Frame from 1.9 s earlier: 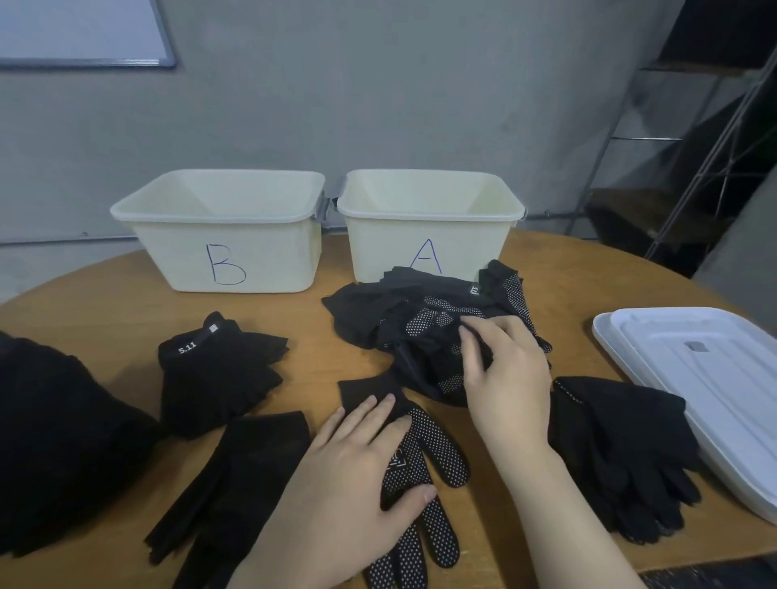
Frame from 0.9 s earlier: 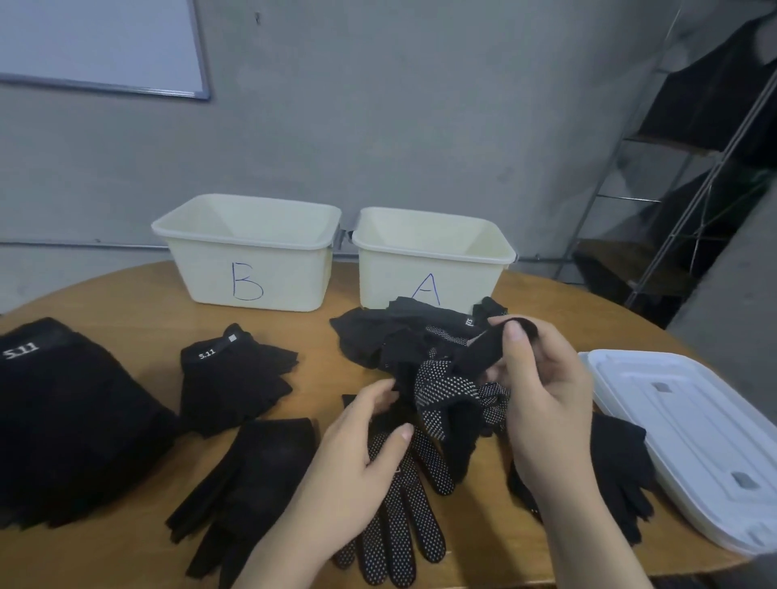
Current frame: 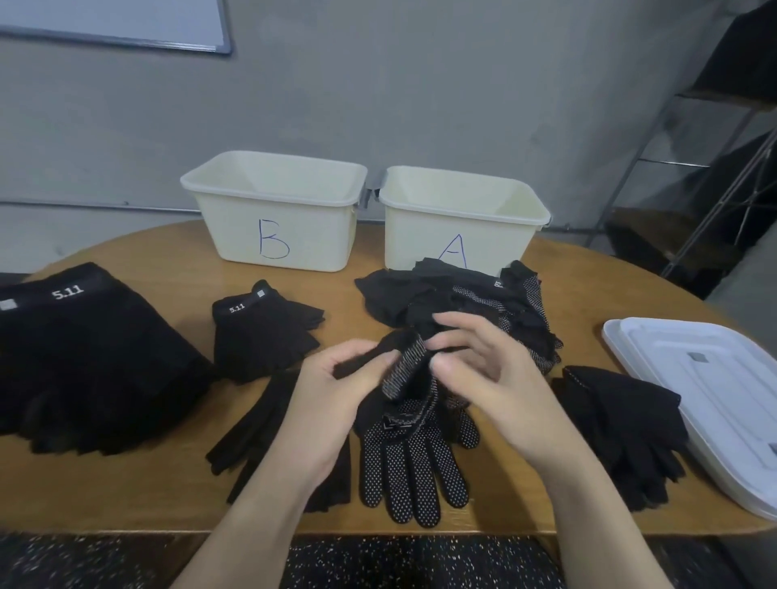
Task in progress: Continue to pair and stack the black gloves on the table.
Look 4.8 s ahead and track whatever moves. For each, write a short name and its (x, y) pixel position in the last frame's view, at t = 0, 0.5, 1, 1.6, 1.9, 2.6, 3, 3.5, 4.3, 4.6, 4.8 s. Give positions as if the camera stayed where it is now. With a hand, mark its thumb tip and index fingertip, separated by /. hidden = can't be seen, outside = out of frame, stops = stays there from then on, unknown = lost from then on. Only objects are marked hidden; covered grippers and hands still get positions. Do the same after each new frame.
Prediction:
black dotted anti-slip glove: (407, 379) (416, 360) (416, 381) (415, 431) (413, 432) (413, 435) (411, 436) (415, 441) (408, 419) (405, 420) (412, 424)
left hand: (393, 356)/(404, 351) (393, 360)/(395, 368) (376, 331)/(389, 331) (385, 372)/(398, 359) (383, 381)/(372, 396) (380, 362)/(374, 371) (376, 362)/(372, 365) (378, 360)/(373, 354) (365, 357)/(360, 363) stops
right hand: (434, 366)/(429, 325) (462, 338)/(447, 337) (456, 349)/(436, 349) (458, 387)/(443, 400) (450, 382)/(441, 394) (436, 383)/(446, 397) (436, 386)/(443, 384) (430, 384)/(446, 389) (373, 415)/(392, 367) (382, 428)/(434, 366) (394, 445)/(451, 391)

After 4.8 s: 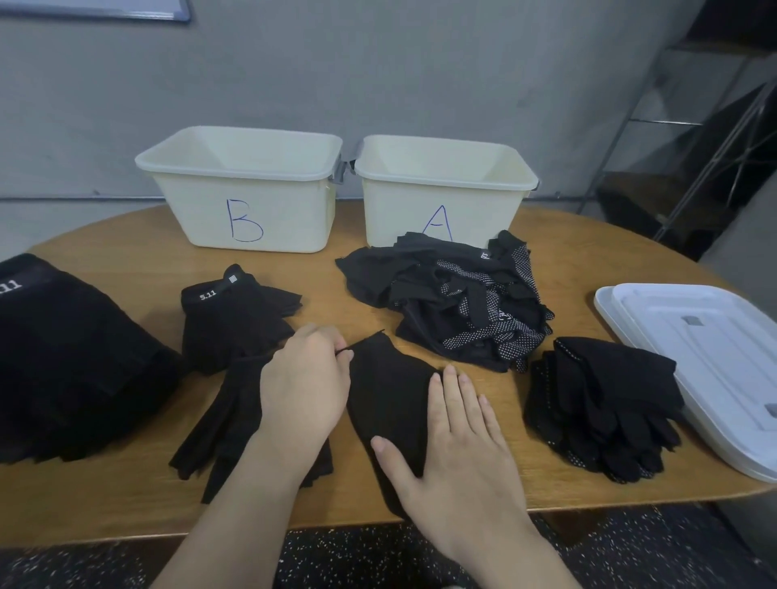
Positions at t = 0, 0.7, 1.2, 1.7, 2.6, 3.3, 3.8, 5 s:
black dotted anti-slip glove: hidden hidden hidden (396, 420) (399, 416) (397, 417) (388, 418) (274, 447)
black dotted anti-slip glove: (398, 407) (381, 407) (378, 403) (394, 414) (394, 413) (384, 418) (381, 414) outside
left hand: (344, 341)/(341, 350) (358, 355)/(343, 346) (357, 339)/(348, 329) (379, 403)/(389, 375) (406, 438)/(404, 394) (376, 396)/(380, 378) (368, 402)/(357, 400) (240, 413)/(223, 416)
right hand: (378, 430)/(438, 370) (369, 426)/(420, 350) (375, 424)/(415, 347) (388, 439)/(413, 360) (409, 451)/(416, 358) (416, 401)/(406, 348) (402, 393)/(386, 345) (288, 459)/(285, 376)

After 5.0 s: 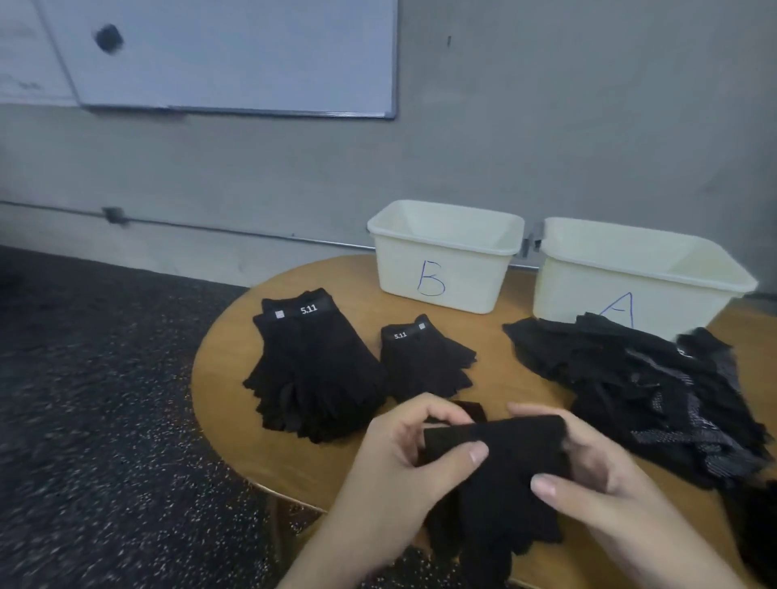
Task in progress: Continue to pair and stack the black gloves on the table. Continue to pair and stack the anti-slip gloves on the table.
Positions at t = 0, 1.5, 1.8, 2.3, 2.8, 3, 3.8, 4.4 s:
black dotted anti-slip glove: (498, 486) (589, 426) (757, 479) outside outside hidden hidden hidden
black dotted anti-slip glove: (500, 477) (585, 415) (752, 465) outside outside outside stops
black dotted anti-slip glove: hidden hidden hidden hidden hidden hidden (698, 403) (650, 374)
left hand: (479, 447)/(476, 446) (571, 409)/(571, 400) (733, 470)/(729, 466) outside outside outside (677, 449)/(683, 431) (594, 417)/(604, 397)
right hand: (527, 500)/(505, 426) (625, 426)/(609, 394) outside outside outside outside outside (651, 377)/(651, 376)

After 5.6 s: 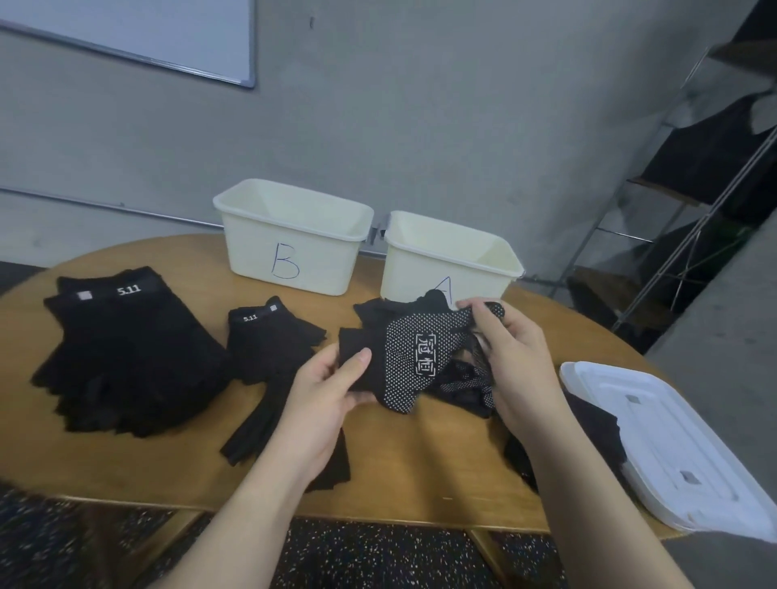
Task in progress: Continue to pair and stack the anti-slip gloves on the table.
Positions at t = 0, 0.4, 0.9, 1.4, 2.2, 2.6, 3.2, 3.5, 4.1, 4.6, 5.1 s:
black dotted anti-slip glove: (419, 352) (363, 403) (411, 414) (407, 445) (408, 445) (408, 452) stops
black dotted anti-slip glove: hidden hidden hidden (493, 377) (493, 377) (493, 377) (476, 378) (478, 375) (472, 363) (475, 376) (494, 406)
left hand: (366, 353)/(374, 341) (363, 363)/(377, 360) (381, 390)/(396, 376) (384, 408)/(393, 404) (411, 427)/(398, 379) (408, 420)/(400, 379) (417, 419)/(409, 389) (419, 415)/(409, 388) (435, 396)/(422, 351) (431, 406)/(436, 409) (476, 457)/(473, 391)
right hand: (474, 306)/(457, 310) (379, 378)/(377, 351) (428, 373)/(421, 382) (420, 402)/(439, 420) (422, 412)/(419, 402) (438, 396)/(437, 390) (479, 383)/(476, 378) (484, 365)/(477, 367) (499, 331)/(496, 335) (542, 337)/(532, 337) (519, 343)/(517, 347)

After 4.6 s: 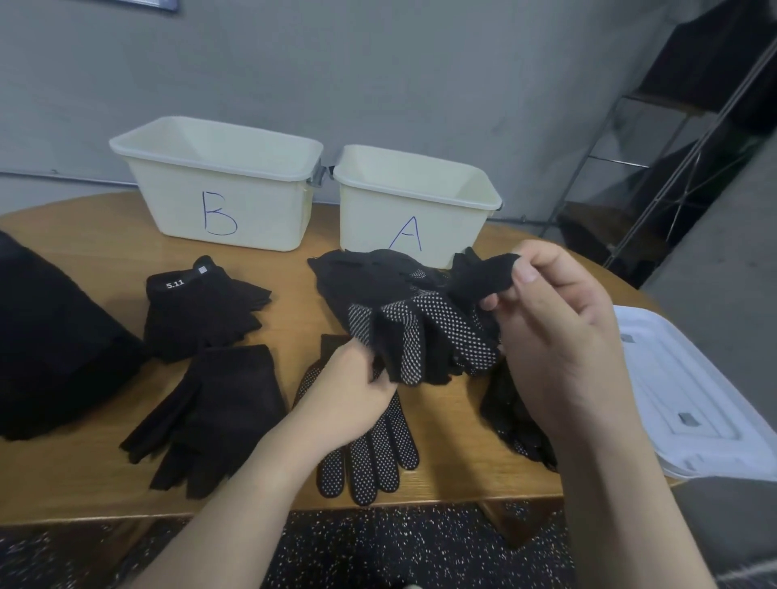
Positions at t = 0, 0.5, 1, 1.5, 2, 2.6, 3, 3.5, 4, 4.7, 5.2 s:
black dotted anti-slip glove: (431, 330) (453, 366) (392, 345) (346, 374) (357, 348) (339, 370) (349, 398) (367, 389) (357, 404) (358, 412) (355, 416)
left hand: (390, 368)/(396, 372) (436, 427)/(433, 348) (369, 386)/(376, 354) (312, 348)/(315, 318) (319, 351)/(329, 310) (305, 320)/(319, 331) (323, 338)/(332, 338) (321, 340)/(357, 351) (318, 376)/(323, 373) (314, 380)/(306, 372) (308, 395)/(299, 383)
right hand: (509, 273)/(497, 275) (482, 284)/(480, 289) (459, 288)/(459, 288) (418, 338)/(416, 327) (373, 334)/(355, 337) (381, 332)/(378, 328) (326, 342)/(336, 333) (393, 326)/(372, 332) (381, 349)/(368, 365) (367, 354)/(370, 346) (367, 355)/(375, 337)

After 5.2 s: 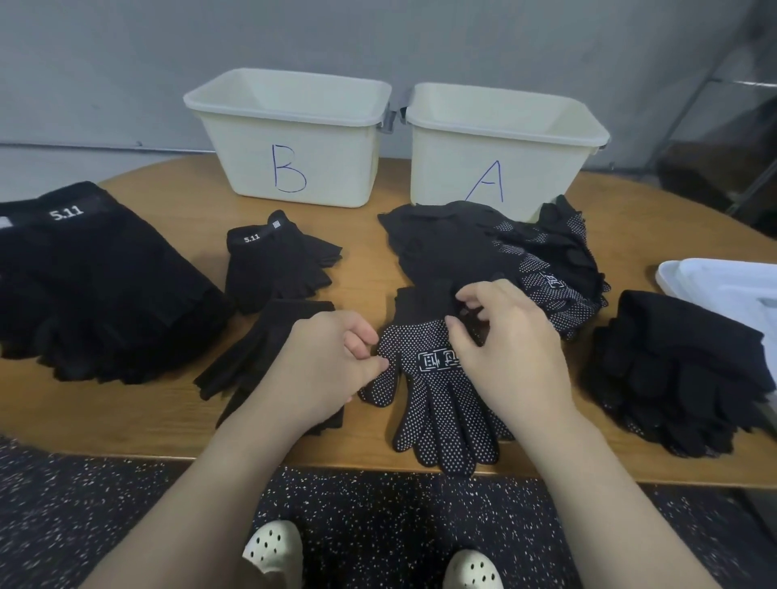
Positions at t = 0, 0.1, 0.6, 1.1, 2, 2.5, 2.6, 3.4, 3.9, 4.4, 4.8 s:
black dotted anti-slip glove: (437, 379) (430, 377) (428, 379) (422, 372) (422, 384) (444, 395) stops
black fingerless 5.11 glove: (452, 255) (452, 255) (452, 255) (452, 255) (452, 255) (452, 255) (460, 263) (478, 243) (481, 288) (368, 348) (279, 348)
left hand: (387, 355)/(377, 342) (388, 357)/(378, 342) (388, 365)/(380, 353) (387, 364)/(391, 346) (414, 355)/(420, 315) (444, 354)/(436, 296) (446, 354)/(437, 294) (442, 360)/(433, 303) (372, 267)/(392, 262) (372, 328)/(356, 319) (243, 310)/(273, 309)
right hand: (451, 315)/(459, 296) (439, 342)/(444, 319) (440, 355)/(446, 336) (391, 454)/(394, 385) (415, 391)/(415, 330) (477, 298)/(488, 263) (484, 289)/(489, 269) (498, 250)/(502, 255) (517, 288)/(488, 252) (434, 292)/(414, 273) (375, 272)/(358, 276)

